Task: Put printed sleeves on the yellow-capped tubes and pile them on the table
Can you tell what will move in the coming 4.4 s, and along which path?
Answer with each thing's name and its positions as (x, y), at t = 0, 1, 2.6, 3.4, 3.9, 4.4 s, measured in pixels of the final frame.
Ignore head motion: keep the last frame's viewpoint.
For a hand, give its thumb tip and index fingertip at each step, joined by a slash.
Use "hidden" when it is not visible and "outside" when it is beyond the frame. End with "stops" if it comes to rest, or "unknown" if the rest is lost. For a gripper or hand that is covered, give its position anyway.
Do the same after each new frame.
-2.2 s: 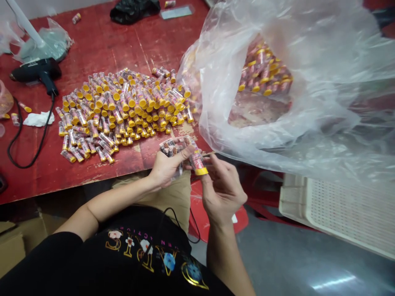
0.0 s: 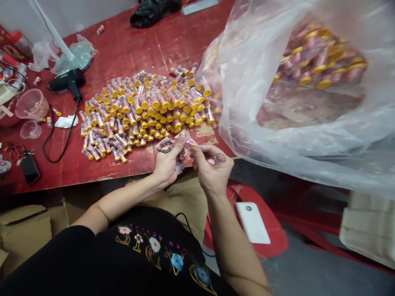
bunch of printed sleeves: (170, 150) (170, 155) (194, 136) (175, 149) (176, 157) (177, 156)
yellow-capped tube: (214, 160) (194, 159) hidden hidden hidden hidden
yellow-capped tube: hidden hidden hidden (230, 159) (215, 171) (200, 158)
left hand: (191, 133)/(179, 145) (193, 149)/(186, 150) (218, 119)/(198, 130) (198, 127)/(186, 143) (199, 139)/(190, 152) (202, 145)/(197, 142)
right hand: (192, 146)/(192, 151) (196, 173)/(212, 149) (296, 57)/(296, 61) (214, 160)/(221, 148) (209, 177)/(218, 162) (205, 173)/(209, 159)

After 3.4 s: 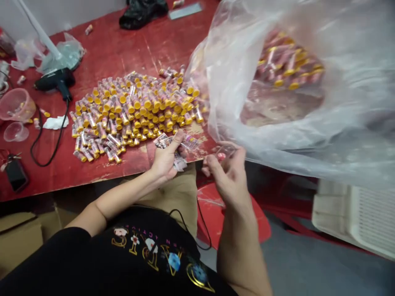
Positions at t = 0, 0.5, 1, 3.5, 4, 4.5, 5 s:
bunch of printed sleeves: (170, 148) (171, 155) (171, 155) (186, 148) (173, 147) (165, 150) (172, 151)
yellow-capped tube: (221, 155) (208, 167) (194, 156) hidden hidden hidden hidden
yellow-capped tube: hidden hidden hidden hidden (218, 159) (199, 158) (210, 162)
left hand: (190, 126)/(179, 142) (192, 137)/(184, 150) (195, 142)/(190, 140) (211, 138)/(194, 146) (193, 132)/(181, 146) (181, 130)/(172, 143) (188, 134)/(182, 145)
right hand: (207, 157)/(212, 145) (203, 173)/(211, 158) (199, 170)/(202, 156) unknown

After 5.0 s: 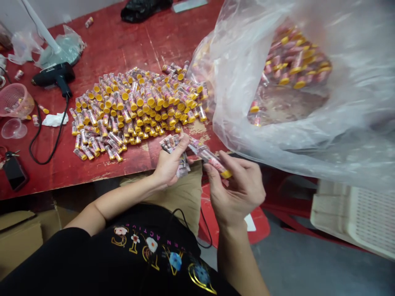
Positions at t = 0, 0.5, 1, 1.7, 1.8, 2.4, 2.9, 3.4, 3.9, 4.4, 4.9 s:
bunch of printed sleeves: (175, 150) (174, 150) (176, 149) (178, 154) (176, 151) (172, 137) (174, 135) (169, 151) (162, 153) (165, 157) (170, 159)
yellow-capped tube: (214, 162) (214, 162) (209, 169) (198, 154) (194, 149) hidden hidden hidden hidden hidden hidden
yellow-capped tube: (257, 120) (257, 120) (257, 120) (257, 120) (257, 120) (257, 120) (252, 132) (202, 148) (194, 160) (203, 162) (201, 161)
left hand: (192, 133)/(185, 144) (203, 145)/(190, 149) (206, 152)/(194, 153) (207, 160)/(195, 157) (205, 155)/(192, 153) (183, 128)/(183, 126) (194, 124)/(184, 134) (191, 144)/(181, 148) (184, 142)/(173, 147) (185, 139)/(174, 148) (195, 149)/(185, 155)
right hand: (206, 166)/(216, 152) (215, 168)/(220, 158) (210, 175)/(214, 166) (203, 164)/(206, 157) (201, 158)/(202, 152) (225, 91)/(227, 87) (224, 121)/(229, 119) (184, 142)/(184, 143) (184, 154)/(187, 145) (193, 168)/(205, 159) (201, 174)/(221, 146)

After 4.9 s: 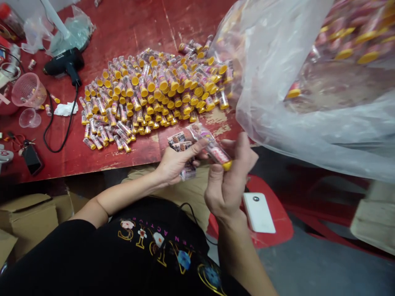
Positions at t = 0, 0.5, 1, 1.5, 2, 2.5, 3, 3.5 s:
bunch of printed sleeves: (181, 149) (186, 150) (182, 135) (184, 127) (180, 135) (184, 139) (186, 139) (192, 128)
yellow-capped tube: (217, 153) (212, 143) hidden hidden hidden hidden hidden hidden
yellow-capped tube: (294, 90) (294, 90) (296, 98) (297, 109) (231, 135) (227, 147) (217, 143) (215, 123)
left hand: (213, 137)/(200, 145) (224, 149)/(207, 141) (192, 123)/(196, 113) (208, 110)/(193, 119) (203, 107)/(189, 128) (212, 115)/(199, 130) (225, 127)/(205, 126) (228, 112)/(206, 105)
right hand: (217, 167)/(248, 134) (217, 153)/(224, 144) (264, 61)/(268, 50) (263, 95)/(267, 102) (221, 126)/(214, 128) (215, 151)/(224, 133) (224, 158)/(237, 134) (225, 126)/(228, 118)

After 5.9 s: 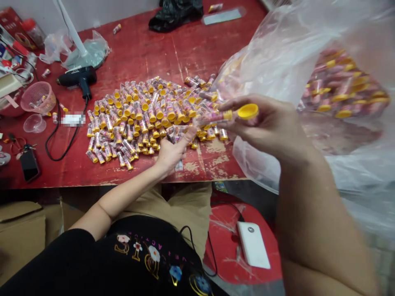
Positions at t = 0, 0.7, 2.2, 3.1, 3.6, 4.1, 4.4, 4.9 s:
bunch of printed sleeves: (177, 138) (180, 149) (179, 158) (186, 167) (181, 165) (182, 169) (183, 169) (187, 171)
yellow-capped tube: (216, 118) (222, 139) hidden hidden hidden hidden hidden hidden
yellow-capped tube: (248, 115) (265, 147) (255, 175) (259, 192) (245, 179) (251, 187) (235, 188) (217, 184)
left hand: (200, 126)/(187, 138) (205, 136)/(198, 148) (203, 149)/(191, 154) (212, 160)/(197, 173) (208, 149)/(190, 165) (207, 156)/(189, 169) (208, 157)/(195, 170) (219, 162)/(195, 174)
right hand: (214, 123)/(218, 110) (218, 149)/(223, 134) (227, 159)/(223, 157) (223, 176)/(230, 160) (240, 175)/(228, 171) (248, 193)/(264, 178) (240, 200)/(254, 187) (218, 196)/(229, 176)

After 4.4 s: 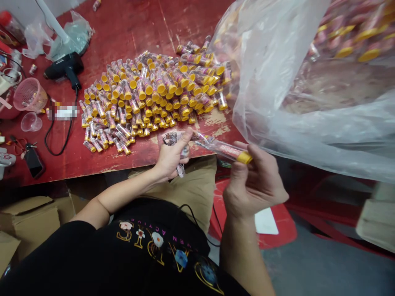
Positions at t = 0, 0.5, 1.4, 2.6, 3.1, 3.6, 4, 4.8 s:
bunch of printed sleeves: (175, 143) (179, 143) (184, 130) (184, 131) (183, 133) (175, 139) (172, 140) (177, 144)
yellow-capped tube: (228, 151) (210, 151) (206, 120) hidden hidden hidden hidden hidden
yellow-capped tube: hidden hidden hidden hidden (226, 133) (223, 137) (251, 140) (226, 151)
left hand: (199, 125)/(188, 143) (208, 126)/(188, 146) (211, 114)/(193, 138) (205, 113)/(195, 123) (204, 126)/(194, 132) (198, 128)/(192, 135) (194, 121)/(183, 134) (196, 126)/(189, 136)
right hand: (234, 163)/(247, 146) (212, 163)/(221, 141) (213, 125)/(218, 124) unknown

